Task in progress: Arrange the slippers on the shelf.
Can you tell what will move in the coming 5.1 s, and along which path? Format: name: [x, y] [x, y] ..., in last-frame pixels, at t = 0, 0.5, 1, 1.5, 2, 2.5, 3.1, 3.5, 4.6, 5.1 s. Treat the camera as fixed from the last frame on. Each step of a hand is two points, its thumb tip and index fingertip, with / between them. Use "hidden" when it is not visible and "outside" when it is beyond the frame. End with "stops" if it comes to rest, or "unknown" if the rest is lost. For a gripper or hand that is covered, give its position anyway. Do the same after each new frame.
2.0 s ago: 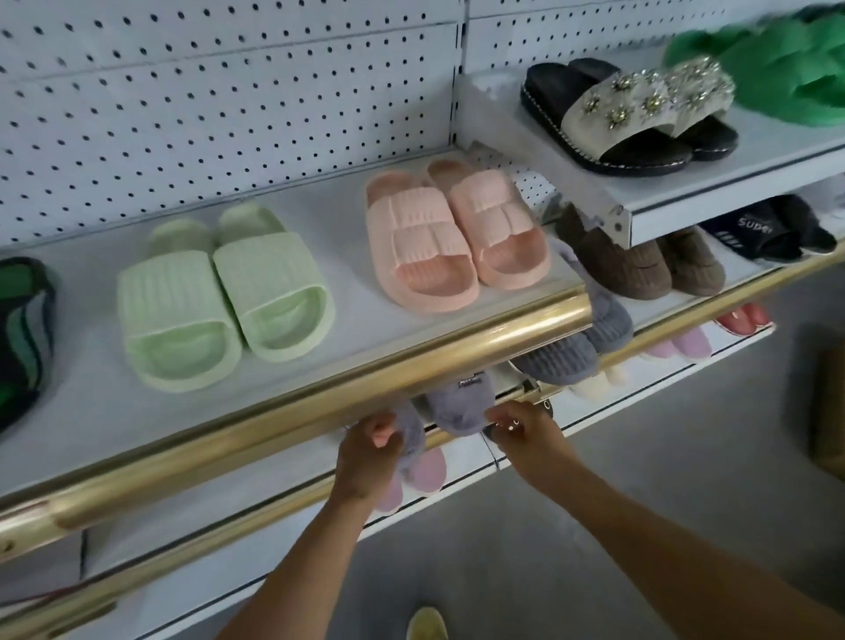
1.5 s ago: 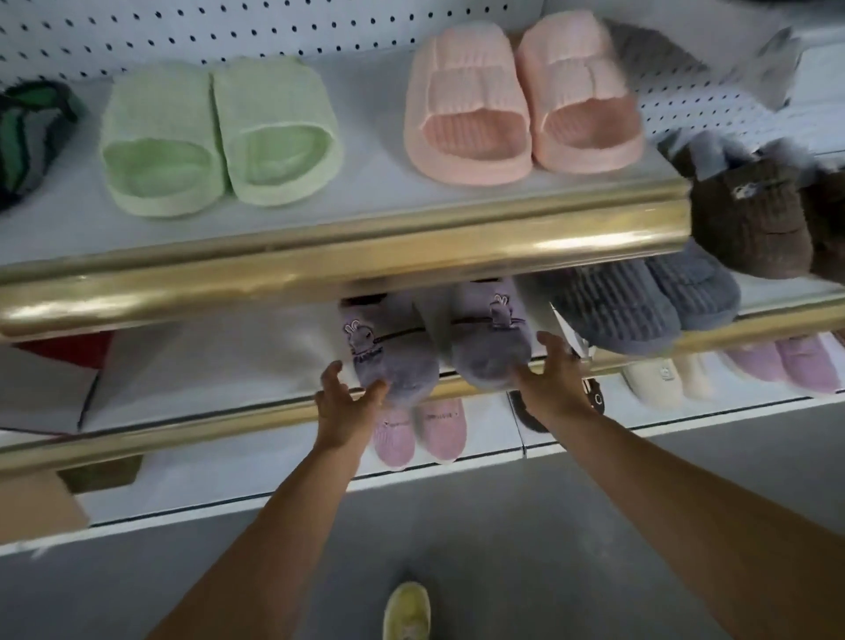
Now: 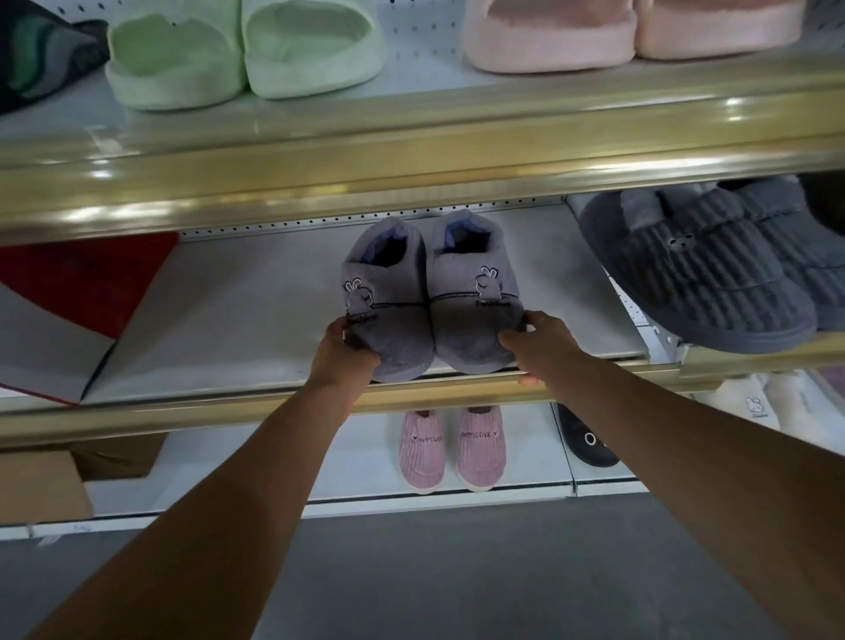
gray ribbed slipper: [700, 271] [700, 271] [700, 271] [742, 249] [717, 238] [682, 224] [693, 206] [681, 232] stops
gray ribbed slipper: [799, 251] [799, 251] [799, 251] [771, 243] [780, 236] [741, 221] [750, 221] [736, 219] stops
left hand: [366, 352]/[359, 322] [400, 325]/[402, 308] [617, 351]/[626, 327] outside/[672, 261] [798, 273]/[675, 242] [769, 250]/[649, 235] [814, 246]/[713, 206] outside outside outside
right hand: [501, 335]/[513, 314] [514, 343]/[520, 317] [772, 303]/[756, 311] outside outside [844, 270]/[828, 256] outside outside outside outside

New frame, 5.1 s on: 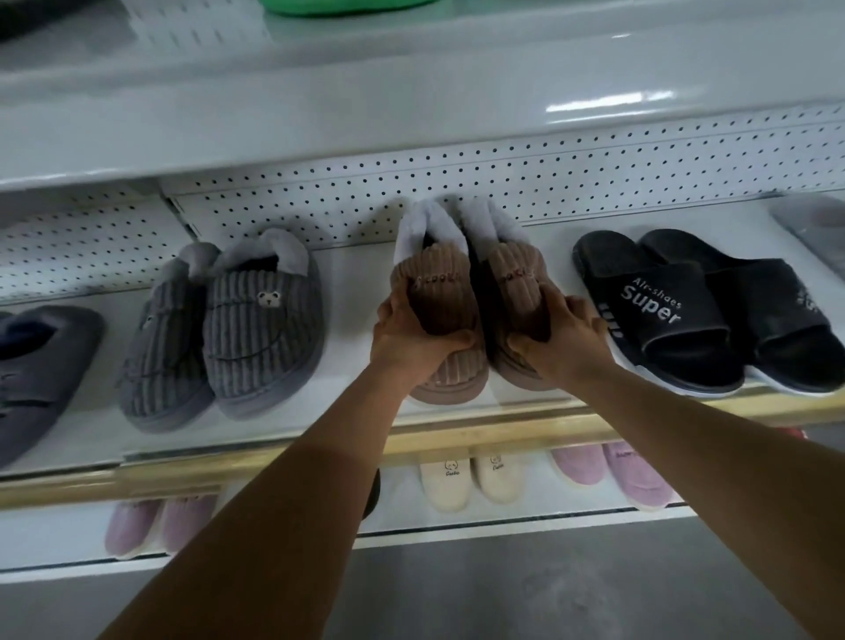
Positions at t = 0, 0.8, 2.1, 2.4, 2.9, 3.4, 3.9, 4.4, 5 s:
brown ribbed slipper: [512, 290] [518, 292] [495, 299] stops
black Super slide: [656, 314] [656, 314] [640, 305] [655, 291] [657, 285] [661, 284] [663, 283] [671, 279] [665, 283]
black Super slide: [755, 310] [755, 310] [747, 299] [758, 291] [733, 275] [735, 279] [744, 276] [746, 274] [739, 275]
left hand: [473, 337]/[400, 272] [470, 337]/[399, 272] [750, 381]/[644, 284] [746, 360]/[664, 264] [736, 356]/[660, 261] [730, 349]/[655, 254] [727, 351]/[656, 260] [735, 319]/[673, 251] outside
right hand: [505, 337]/[537, 282] [506, 339]/[544, 285] [763, 366]/[810, 290] [822, 326]/[830, 278] [805, 285]/[802, 279] [804, 300]/[800, 279] [837, 315]/[807, 281] [837, 321]/[819, 281] outside

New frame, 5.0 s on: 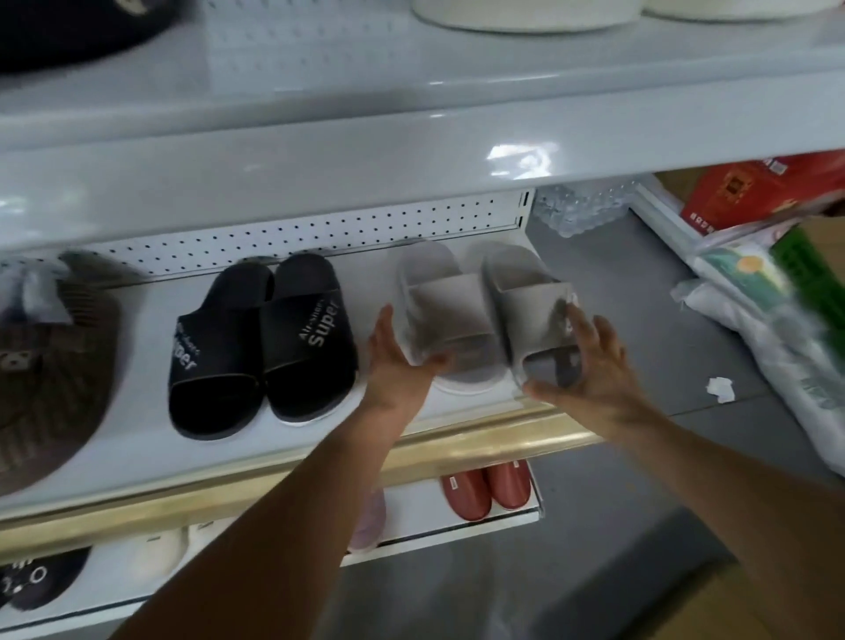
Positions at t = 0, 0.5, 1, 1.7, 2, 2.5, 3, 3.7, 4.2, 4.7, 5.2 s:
light gray slide: [449, 314] [469, 314] [476, 311] [473, 311] [473, 316] [471, 331] [469, 354] hidden hidden hidden hidden
light gray slide: [535, 317] [532, 295] [539, 302] [535, 303] [538, 309] [542, 331] [543, 356] hidden hidden hidden hidden
red fur-lined slipper: [466, 494] [466, 494] [466, 494] [466, 494] [466, 494] [466, 494] [466, 494] [466, 494] [464, 472] [463, 456] [462, 439]
red fur-lined slipper: [508, 483] [508, 483] [508, 483] [508, 483] [508, 483] [508, 483] [508, 483] [508, 483] [497, 470] [497, 465] [480, 482]
left hand: [448, 357]/[390, 304] [461, 364]/[440, 291] [506, 390]/[449, 298] [508, 387]/[442, 298] [509, 391]/[440, 303] [489, 396]/[434, 325] [494, 540]/[498, 515] [475, 521]/[441, 477] [491, 522]/[445, 465] [476, 514]/[446, 456] [436, 500]/[422, 468]
right hand: [525, 388]/[571, 303] [528, 360]/[558, 277] [543, 376]/[558, 283] [537, 373]/[561, 283] [539, 378]/[564, 295] [543, 384]/[582, 330] [568, 515]/[576, 486] [518, 516]/[532, 487] [491, 503]/[517, 460] [496, 491]/[513, 454] [470, 456]/[470, 443]

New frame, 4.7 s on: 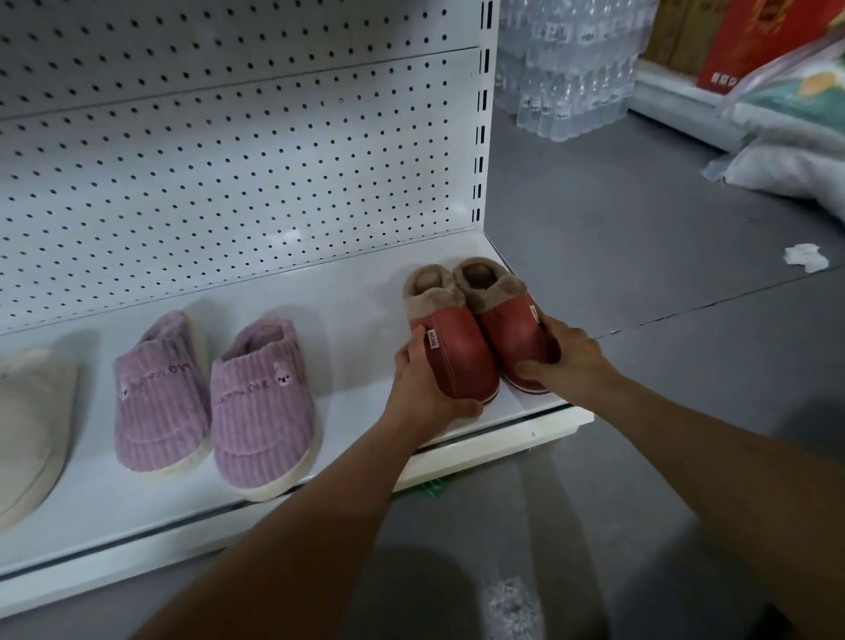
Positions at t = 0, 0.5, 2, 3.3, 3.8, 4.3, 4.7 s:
red fur-lined slipper: [450, 337] [447, 319] stops
red fur-lined slipper: [508, 323] [485, 331] stops
purple ribbed slipper: [161, 396] [161, 396] [161, 396] [231, 403] [214, 408] stops
purple ribbed slipper: [263, 408] [263, 408] [263, 408] [305, 387] [294, 389] [321, 379] [321, 379]
cream bunny slipper: [29, 433] [29, 433] [29, 433] [29, 433] [29, 433] [29, 433] outside
left hand: [480, 410]/[419, 326] [399, 375]/[372, 328] [124, 422]/[128, 390] [222, 431]/[170, 377] [179, 433]/[138, 378] outside outside
right hand: [513, 365]/[532, 319] [456, 279]/[455, 271] [326, 334]/[333, 306] [310, 371]/[319, 354] [290, 351]/[294, 306] outside/[27, 413] outside/[2, 430]

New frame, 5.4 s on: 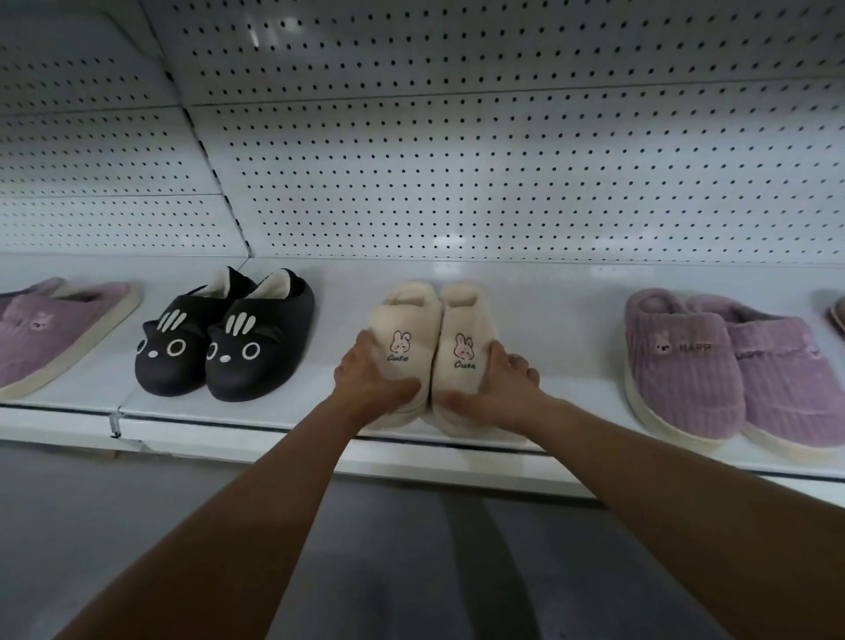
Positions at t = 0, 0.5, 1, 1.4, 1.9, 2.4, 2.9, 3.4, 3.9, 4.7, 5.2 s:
purple ribbed slipper: [681, 367] [681, 367] [681, 367] [681, 367] [678, 366] [620, 355] [621, 356] [629, 341] [629, 341] hidden hidden
purple ribbed slipper: [779, 377] [779, 377] [779, 377] [779, 377] [766, 375] [726, 367] [796, 372] [797, 337] hidden hidden hidden
cream bunny slipper: [401, 350] [412, 338] [405, 330] [398, 324] [390, 328] stops
left hand: [421, 386]/[378, 343] [502, 416]/[433, 330] [489, 404]/[433, 331] [453, 354]/[430, 339] [762, 424]/[679, 317] [688, 423]/[644, 335] [676, 385]/[627, 328] [486, 372]/[459, 355] [43, 412]/[48, 389] outside outside
right hand: [438, 392]/[491, 343] [566, 390]/[558, 351] [516, 407]/[507, 400] [519, 405]/[499, 387] [799, 356]/[813, 318] [742, 392]/[755, 346] [775, 348]/[765, 314] [516, 366]/[499, 321] [186, 352]/[226, 287] outside/[29, 311] outside/[37, 326]

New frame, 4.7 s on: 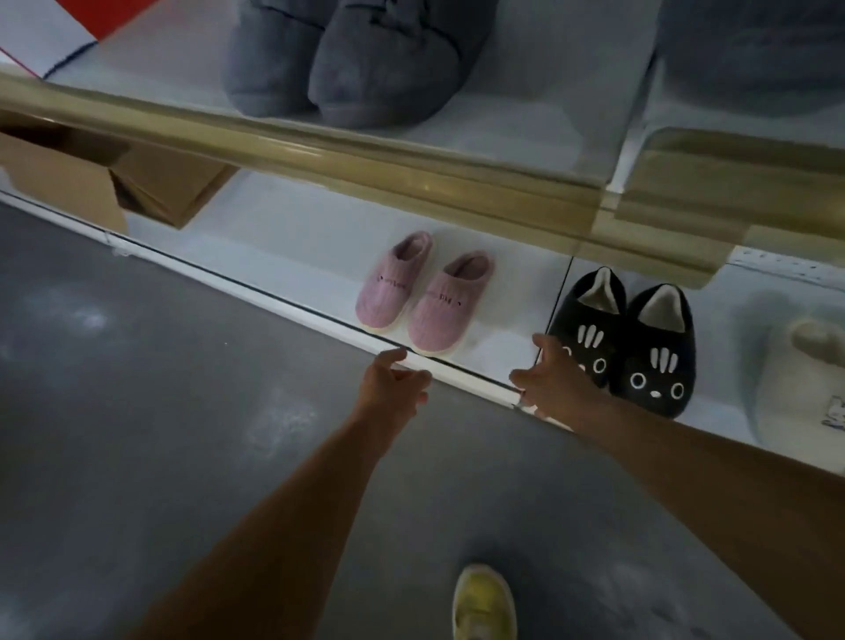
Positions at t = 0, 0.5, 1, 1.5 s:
pink ribbed slipper: [393, 281] [393, 281] [394, 281] [436, 282]
pink ribbed slipper: [450, 303] [450, 303] [451, 304] [482, 301]
left hand: [427, 377]/[408, 355] [376, 344]/[362, 327] [387, 321]/[382, 284] [418, 324]/[417, 287]
right hand: [507, 376]/[528, 337] [445, 347]/[473, 315] [418, 336]/[466, 308] [467, 340]/[497, 301]

